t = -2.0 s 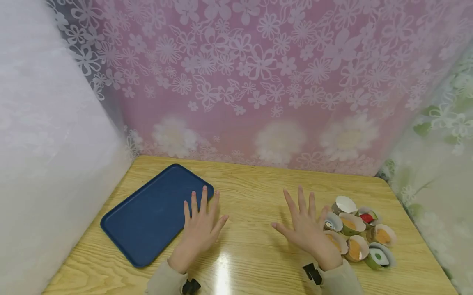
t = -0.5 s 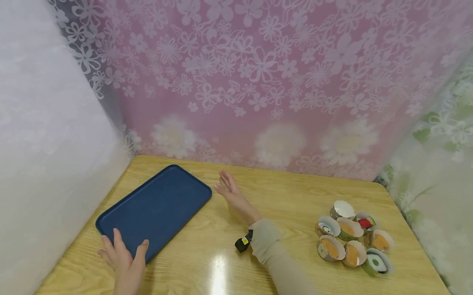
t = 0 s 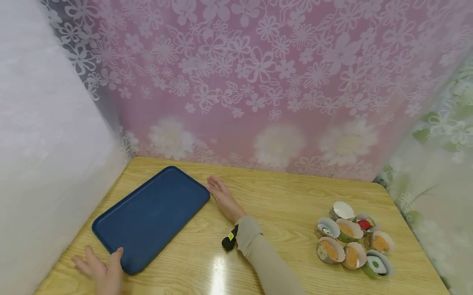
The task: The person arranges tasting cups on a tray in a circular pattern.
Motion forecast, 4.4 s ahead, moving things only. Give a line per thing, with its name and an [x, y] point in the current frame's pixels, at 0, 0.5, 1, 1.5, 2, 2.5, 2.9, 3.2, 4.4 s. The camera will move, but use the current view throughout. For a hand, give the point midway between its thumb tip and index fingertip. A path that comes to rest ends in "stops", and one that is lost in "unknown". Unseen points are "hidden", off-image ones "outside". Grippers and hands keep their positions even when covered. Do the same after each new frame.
dark blue tray: [152, 217] [152, 216] [152, 218] [156, 217] [163, 215] [171, 215] [179, 217] [185, 219] [228, 223]
left hand: [107, 247] [101, 252] [119, 244] [123, 240] [127, 232] [131, 227] [137, 225] [142, 225] [187, 220]
right hand: [214, 181] [206, 183] [205, 185] [208, 188] [216, 194] [224, 202] [230, 210] [236, 216] [276, 236]

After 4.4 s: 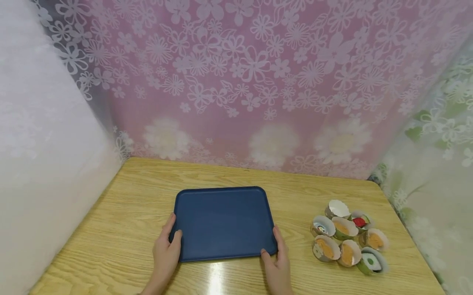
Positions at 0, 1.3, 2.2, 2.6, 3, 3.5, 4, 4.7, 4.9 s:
dark blue tray: [224, 223] [251, 227] stops
left hand: [182, 220] [206, 220] [211, 205] [214, 211] stops
right hand: [272, 236] [304, 243] [324, 220] [394, 220] [409, 227] [393, 231] [383, 235] stops

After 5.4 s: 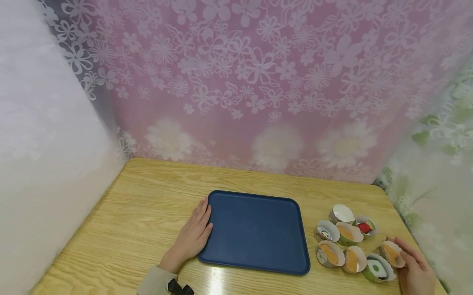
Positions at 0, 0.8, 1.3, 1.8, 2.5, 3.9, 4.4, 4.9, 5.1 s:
brown paper cup with orange food: [392, 254] [390, 253] [396, 250] [390, 228] [322, 195] [261, 207] stops
right hand: [401, 239] [392, 248] [399, 243] [390, 223] [324, 191] [264, 206] [266, 204] [262, 195] [267, 193]

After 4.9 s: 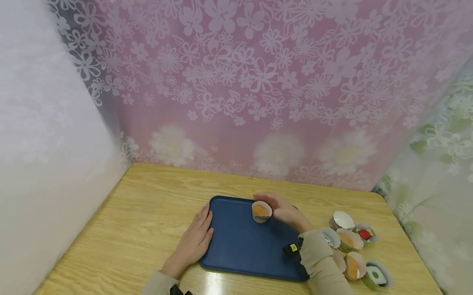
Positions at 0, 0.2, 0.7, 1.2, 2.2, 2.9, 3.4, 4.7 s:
green paper cup with cucumber sushi: [376, 275] [376, 275] [376, 275] [376, 275] [376, 275] [377, 275] [378, 275] [392, 270]
right hand: [263, 200] [268, 198] [296, 191] [347, 193] [382, 253] [371, 265] [374, 266] [388, 259]

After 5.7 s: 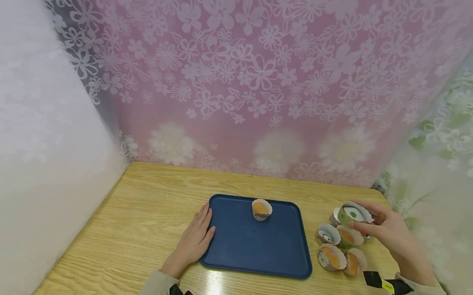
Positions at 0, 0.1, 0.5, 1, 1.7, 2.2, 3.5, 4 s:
green paper cup with cucumber sushi: [354, 216] [346, 212] [316, 201] [281, 192] [247, 200] [242, 211] stops
right hand: [353, 207] [346, 205] [316, 196] [281, 189] [246, 197] [242, 209] [248, 194] [280, 186]

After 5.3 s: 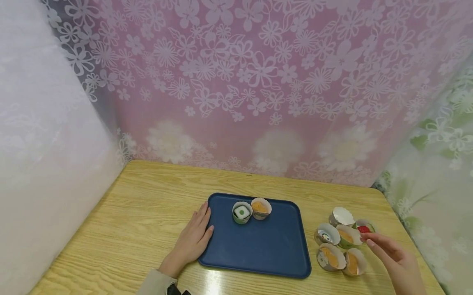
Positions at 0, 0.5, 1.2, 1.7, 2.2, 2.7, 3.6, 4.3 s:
paper cup with orange and white food: [354, 262] [354, 262] [354, 262] [354, 262] [354, 262] [354, 262] [358, 241] [320, 216]
right hand: [369, 236] [365, 249] [370, 252] [362, 256] [355, 257] [353, 257] [358, 236] [320, 213]

